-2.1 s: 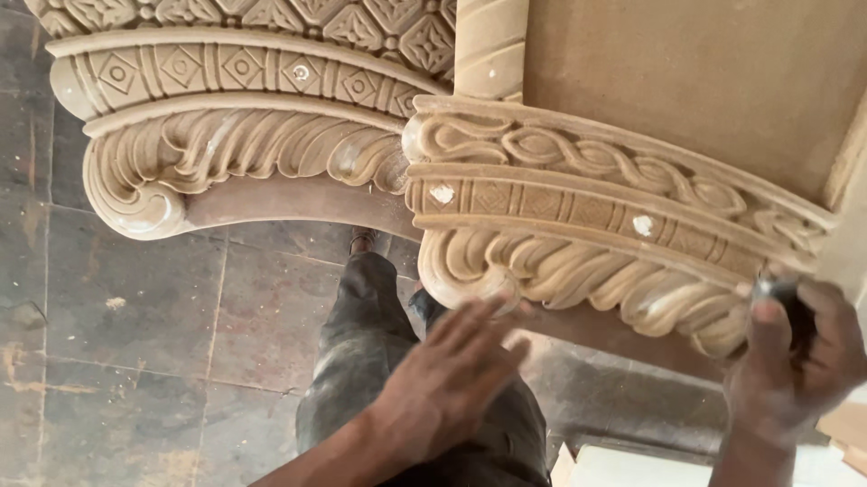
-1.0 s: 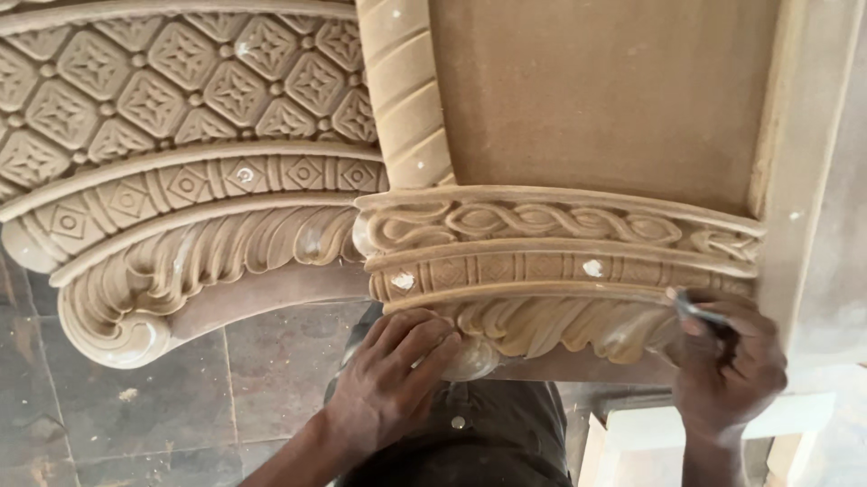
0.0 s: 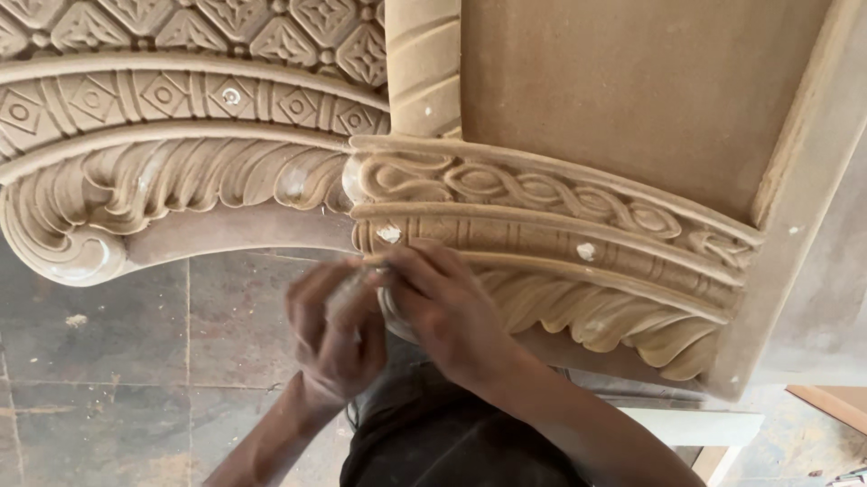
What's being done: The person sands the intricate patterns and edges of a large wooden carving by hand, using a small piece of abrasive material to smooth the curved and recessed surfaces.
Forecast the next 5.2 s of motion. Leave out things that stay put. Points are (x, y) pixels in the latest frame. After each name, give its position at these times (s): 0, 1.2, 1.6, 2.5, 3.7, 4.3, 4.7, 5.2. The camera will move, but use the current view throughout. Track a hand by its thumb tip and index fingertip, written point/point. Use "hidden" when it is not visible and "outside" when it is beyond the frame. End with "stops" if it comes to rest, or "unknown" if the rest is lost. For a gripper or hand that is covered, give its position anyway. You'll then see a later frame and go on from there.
small folded dark sandpaper piece: (383, 272) (410, 273) (380, 271) (714, 317) hidden (309, 272) (685, 316) (759, 348)
left hand: (372, 291)/(375, 276) (286, 325)/(241, 310) (313, 329)/(283, 305) (449, 287)/(455, 260) (316, 264)/(295, 209) (205, 253)/(212, 205) (226, 267)/(220, 209) (429, 301)/(417, 256)
right hand: (397, 300)/(384, 273) (402, 303)/(394, 290) (371, 305)/(372, 288) (727, 323)/(734, 315) (404, 283)/(383, 266) (332, 300)/(331, 289) (685, 319)/(670, 320) (768, 373)/(755, 357)

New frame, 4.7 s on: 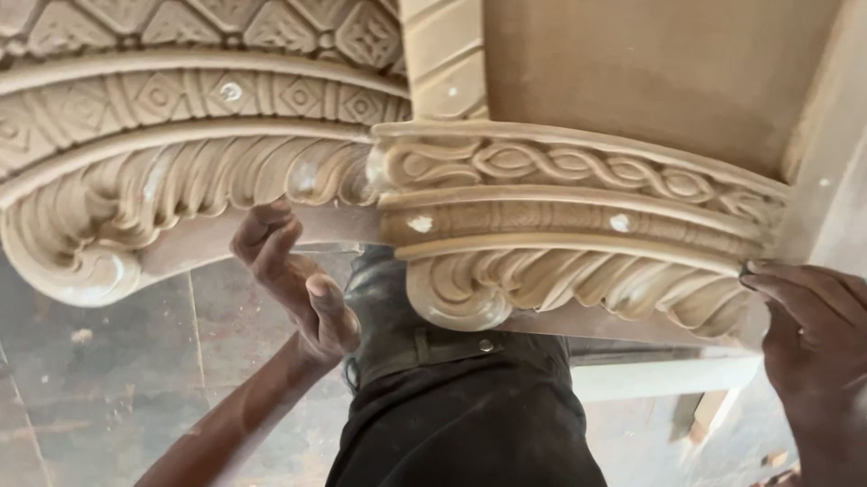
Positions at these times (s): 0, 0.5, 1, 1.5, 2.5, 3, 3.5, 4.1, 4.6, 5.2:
small folded dark sandpaper piece: (748, 272) (816, 292) (781, 282) (770, 257) hidden hidden (527, 226) hidden hidden (715, 246)
left hand: (319, 287)/(301, 232) (518, 293)/(508, 251) (566, 259)/(567, 217) (566, 256)/(562, 218) (464, 322)/(461, 300) (457, 289)/(451, 255) (460, 280)/(456, 234) (463, 277)/(460, 231) (456, 279)/(443, 218) (464, 280)/(455, 222)
right hand: (748, 274)/(733, 277) (828, 315)/(813, 301) (796, 287)/(788, 285) (774, 277)/(766, 276) (538, 296)/(538, 248) (549, 261)/(520, 236) (535, 284)/(507, 251) (542, 284)/(533, 254) (670, 315)/(626, 241) (697, 266)/(678, 248)

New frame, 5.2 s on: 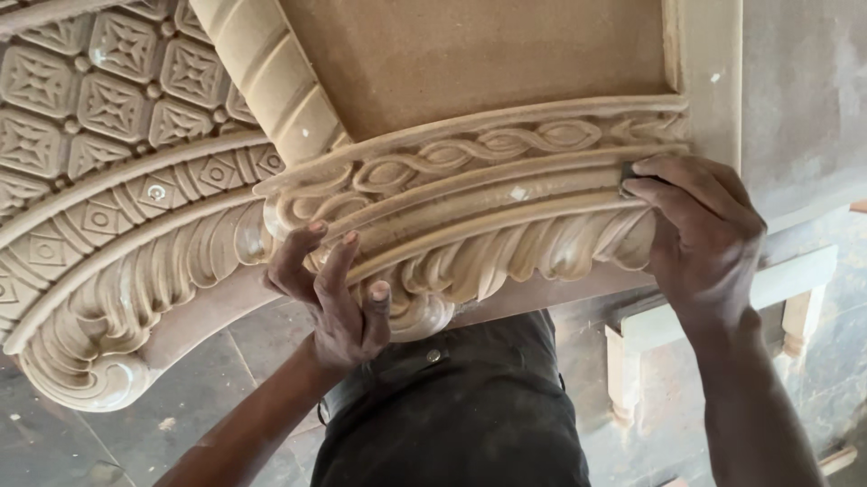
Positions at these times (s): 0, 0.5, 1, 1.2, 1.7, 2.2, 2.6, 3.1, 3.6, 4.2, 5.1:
small folded dark sandpaper piece: (630, 177) (579, 200) (536, 219) hidden hidden hidden hidden (479, 197) (295, 284) (341, 242) (320, 274)
left hand: (382, 285)/(356, 234) (442, 271)/(458, 213) (515, 254)/(548, 206) (615, 227)/(650, 196) (661, 217)/(686, 190) (643, 218)/(667, 189) (634, 239)/(665, 195) (484, 259)/(486, 208) (289, 291)/(302, 280) (290, 278)/(262, 258) (333, 281)/(327, 272)
right hand: (615, 203)/(599, 188) (432, 279)/(427, 253) (803, 160)/(823, 144) (799, 152)/(838, 130) (824, 164)/(853, 146) (821, 173)/(852, 149) (833, 174)/outside (822, 172)/(814, 164) (799, 166)/(794, 158) (363, 262)/(350, 250) (340, 282)/(295, 281)

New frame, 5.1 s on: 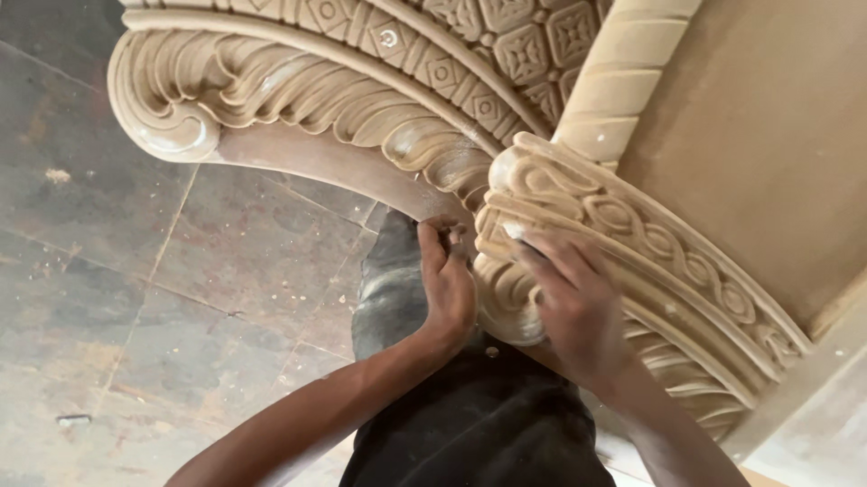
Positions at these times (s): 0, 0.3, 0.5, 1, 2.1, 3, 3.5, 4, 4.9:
small folded dark sandpaper piece: (530, 248) (523, 245) (461, 214) (487, 234) (455, 205) (539, 225) (447, 206) (470, 233) (450, 245)
left hand: (459, 237)/(458, 224) (449, 228)/(450, 216) (449, 228)/(451, 214) (466, 228)/(465, 211) (464, 236)/(461, 220) (457, 219)/(453, 204) (460, 233)/(471, 215) (489, 235)/(486, 207) (474, 225)/(468, 215)
right hand: (531, 265)/(507, 233) (529, 264)/(513, 241) (501, 251)/(478, 226) (518, 269)/(499, 241) (498, 248)/(480, 223) (538, 235)/(542, 226) (449, 263)/(471, 219) (579, 146)/(670, 73) (535, 173)/(609, 86)

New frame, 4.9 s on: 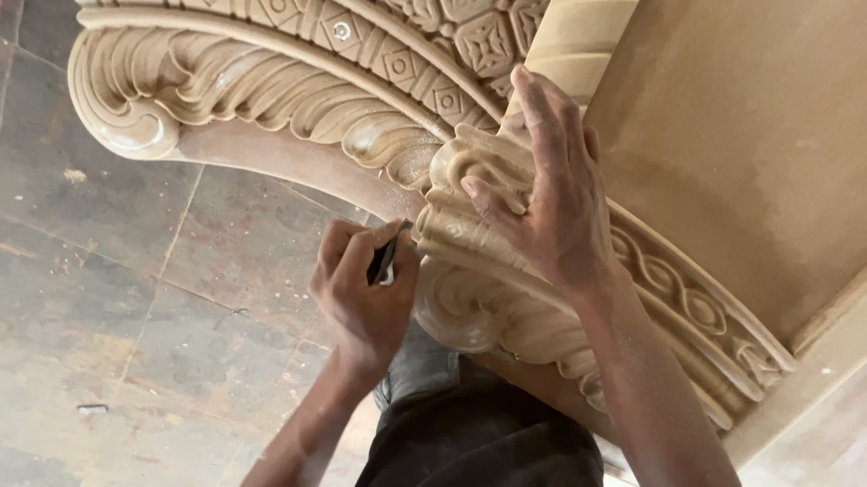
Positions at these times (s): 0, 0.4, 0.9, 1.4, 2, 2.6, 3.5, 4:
small folded dark sandpaper piece: (386, 253) (415, 268) (393, 245) (480, 251) (497, 256) (486, 264) (495, 242) (500, 230)
left hand: (412, 234)/(404, 223) (439, 242)/(428, 233) (425, 242)/(425, 229) (494, 242)/(488, 236) (515, 250)/(513, 236) (505, 257)/(500, 242) (629, 349)/(659, 338) (477, 244)/(502, 241)
right hand: (468, 180)/(530, 88) (471, 172)/(528, 84) (489, 166)/(556, 89) (617, 155)/(728, 86) (612, 159)/(724, 99) (624, 164)/(733, 106) (819, 380)/outside (815, 388)/(825, 395)

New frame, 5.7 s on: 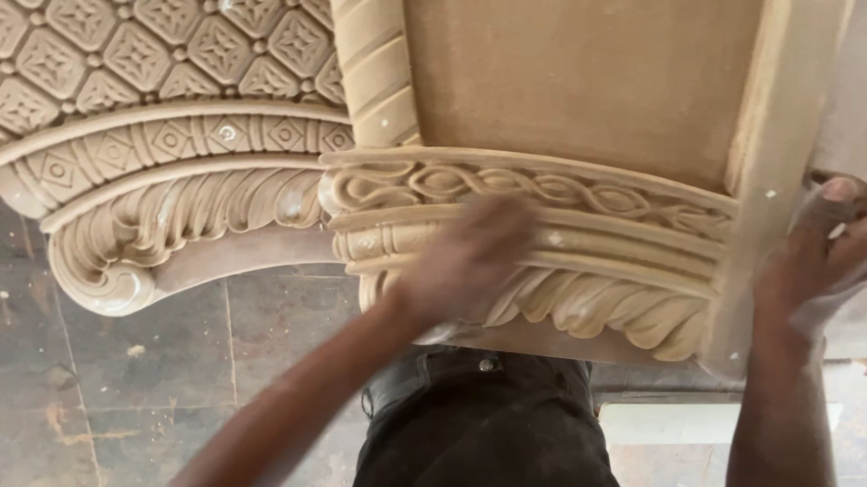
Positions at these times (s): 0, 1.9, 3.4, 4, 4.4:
left hand: (531, 269)/(544, 238) (294, 248)/(300, 233) (656, 262)/(679, 242) (669, 272)/(684, 227) (646, 258)/(650, 229)
right hand: (834, 190)/(811, 189) (765, 221)/(782, 225) (787, 173)/(836, 145) (760, 172)/(820, 142) (763, 170)/(823, 141)

